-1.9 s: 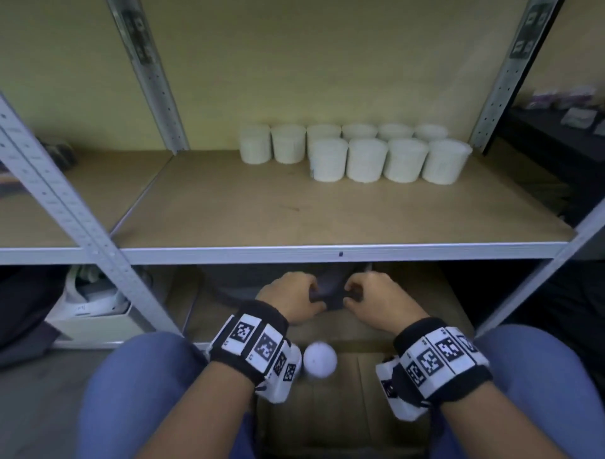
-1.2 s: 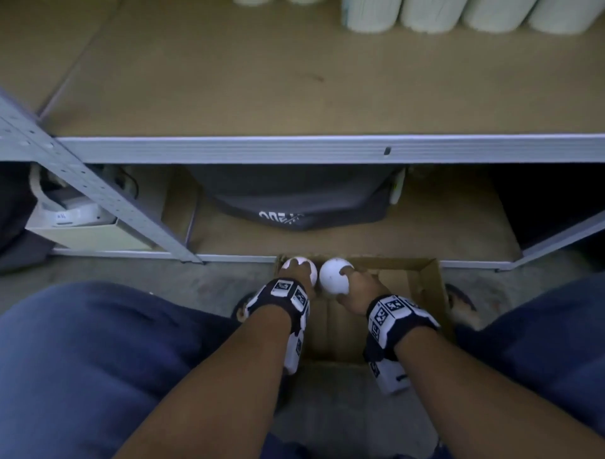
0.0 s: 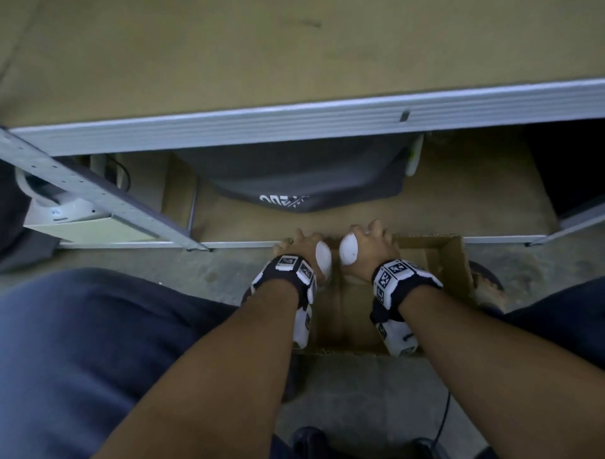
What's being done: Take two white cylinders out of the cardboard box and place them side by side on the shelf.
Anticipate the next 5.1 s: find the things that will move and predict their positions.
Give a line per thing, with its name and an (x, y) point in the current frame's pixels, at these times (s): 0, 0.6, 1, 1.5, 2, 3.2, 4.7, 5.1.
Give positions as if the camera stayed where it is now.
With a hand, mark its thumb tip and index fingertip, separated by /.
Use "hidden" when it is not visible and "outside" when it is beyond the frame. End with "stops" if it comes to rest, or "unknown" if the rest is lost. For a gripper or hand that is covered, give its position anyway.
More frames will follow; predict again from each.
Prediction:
white cylindrical tub: (318, 258) (345, 197) (341, 34) outside outside outside outside outside
white cylindrical tub: (354, 252) (422, 201) (483, 29) outside outside outside stops
left hand: (323, 277)/(319, 243) (353, 234)/(362, 136) (367, 54)/outside (344, 13)/outside outside outside outside outside
right hand: (343, 270)/(351, 235) (387, 219)/(391, 141) (441, 53)/outside outside outside outside outside outside

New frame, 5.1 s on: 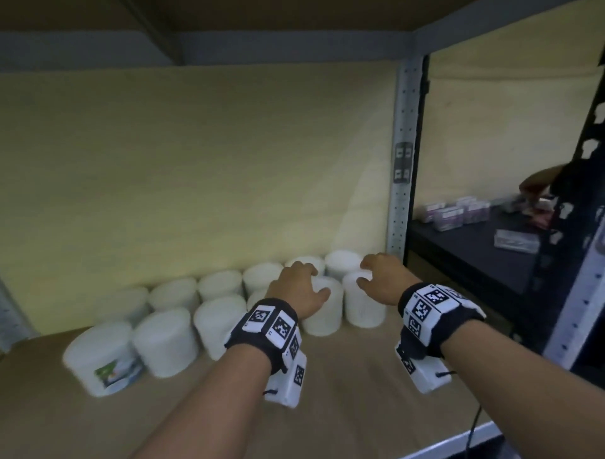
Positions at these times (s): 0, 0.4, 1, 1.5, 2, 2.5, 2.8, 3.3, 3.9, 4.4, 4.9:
left hand: (329, 288)/(315, 269) (333, 291)/(319, 279) (334, 290)/(320, 278) (335, 292)/(321, 279) (335, 292)/(321, 280) (335, 292)/(322, 281) (335, 292)/(322, 279) (335, 293)/(323, 280) stops
right hand: (357, 278)/(363, 265) (352, 285)/(363, 278) (356, 287)/(357, 274) (355, 284)/(368, 274) (367, 289)/(356, 277) (353, 287)/(364, 275) (362, 289)/(359, 273) (352, 287)/(365, 273) (352, 286)/(365, 273) (359, 289)/(357, 269) (359, 290)/(358, 271)

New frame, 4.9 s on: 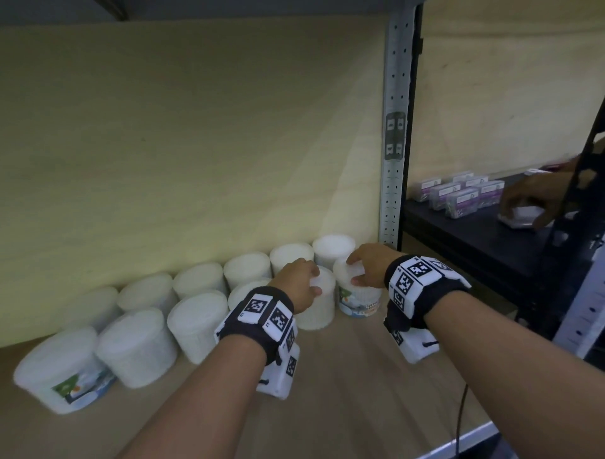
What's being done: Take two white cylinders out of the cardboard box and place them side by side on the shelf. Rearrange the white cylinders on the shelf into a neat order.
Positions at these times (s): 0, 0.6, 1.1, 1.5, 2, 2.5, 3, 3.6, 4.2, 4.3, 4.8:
white cylindrical tub: (315, 299) (317, 300) (315, 299) (317, 298) (315, 299) (316, 298) (317, 299) (328, 316) (366, 374) (371, 383) (380, 395)
white cylindrical tub: (357, 288) (357, 288) (358, 288) (358, 288) (357, 288) (358, 288) (358, 288) (373, 303) (417, 353) (425, 361) (437, 374)
left hand: (319, 286)/(316, 269) (323, 275)/(309, 266) (316, 290)/(317, 265) (325, 275)/(308, 263) (317, 287)/(316, 263) (328, 280)/(312, 269) (329, 281)/(313, 270) (343, 299)/(326, 283) (383, 354)/(362, 332) (391, 364)/(368, 340) (401, 378)/(375, 347)
right hand: (351, 278)/(349, 257) (351, 275)/(349, 253) (351, 278)/(349, 255) (351, 279)/(349, 258) (351, 278)/(349, 257) (351, 278)/(349, 257) (346, 276)/(353, 259) (362, 294)/(363, 269) (409, 342)/(402, 306) (417, 350)/(410, 313) (430, 365)/(420, 326)

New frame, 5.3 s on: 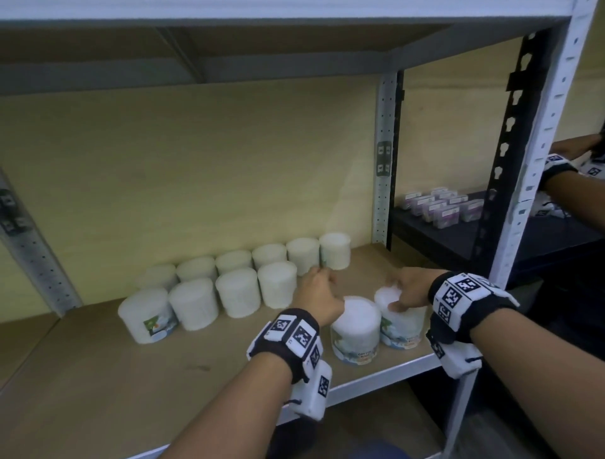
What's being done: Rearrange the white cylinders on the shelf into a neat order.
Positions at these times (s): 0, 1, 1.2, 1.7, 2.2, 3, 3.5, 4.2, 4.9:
white cylindrical tub: (401, 317) (394, 292) stops
left hand: (338, 297)/(335, 280) (245, 276)/(236, 266) (247, 277)/(238, 271) stops
right hand: (388, 305)/(389, 282) (266, 269)/(278, 257) (265, 276)/(279, 262) (277, 277)/(278, 261) (267, 274)/(280, 260) (263, 273)/(278, 263) (266, 268)/(273, 255) (277, 268)/(269, 263) (268, 275)/(270, 261)

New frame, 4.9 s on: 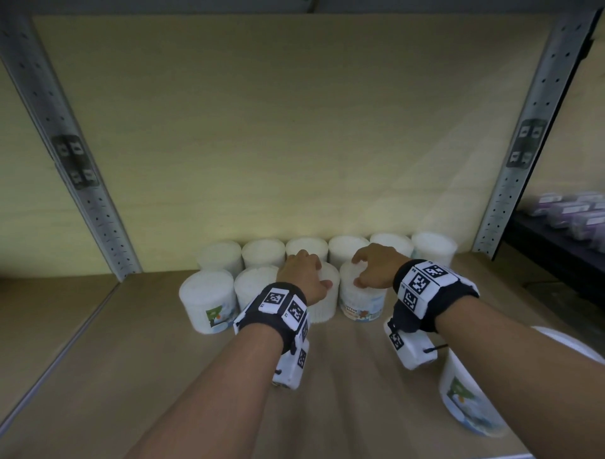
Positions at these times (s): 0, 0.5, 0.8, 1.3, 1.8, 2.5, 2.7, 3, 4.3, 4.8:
left hand: (330, 279)/(317, 264) (330, 280)/(318, 265) (330, 280)/(318, 265) (329, 281)/(320, 263) (331, 269)/(314, 252) (331, 275)/(321, 256) (338, 274)/(317, 260) (333, 280)/(322, 259) (331, 274)/(313, 261) (318, 281)/(326, 263)

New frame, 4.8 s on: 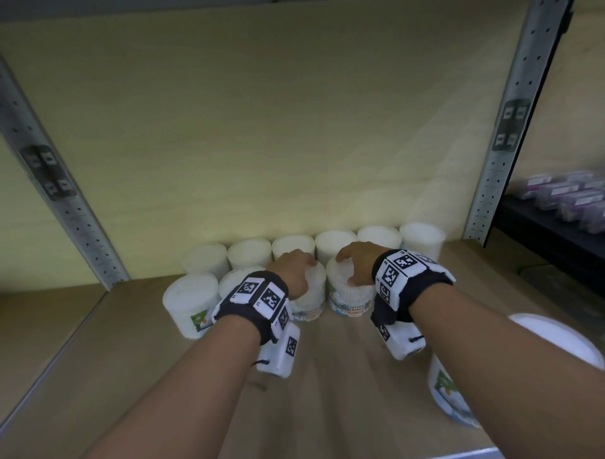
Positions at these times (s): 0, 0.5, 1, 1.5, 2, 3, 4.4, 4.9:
white cylindrical tub: (234, 285) (234, 285) (234, 285) (234, 285) (234, 285) (234, 285) (249, 298) (250, 299)
white cylindrical tub: (305, 292) (306, 292) (305, 292) (308, 314) (317, 356) (328, 391) (337, 388) (337, 388)
white cylindrical tub: (350, 287) (350, 286) (351, 288) (361, 313) (382, 362) (406, 402) hidden hidden
left hand: (304, 279)/(313, 260) (317, 273)/(302, 257) (314, 279)/(309, 257) (320, 301)/(315, 277) (332, 349)/(324, 315) (341, 376)/(339, 328) (204, 289)/(198, 276) (203, 291)/(199, 277)
right hand: (351, 278)/(339, 252) (349, 277)/(339, 250) (349, 279)/(341, 253) (358, 307)/(348, 274) (378, 353)/(364, 309) (402, 385)/(380, 339) (242, 295)/(250, 271) (250, 280)/(244, 266)

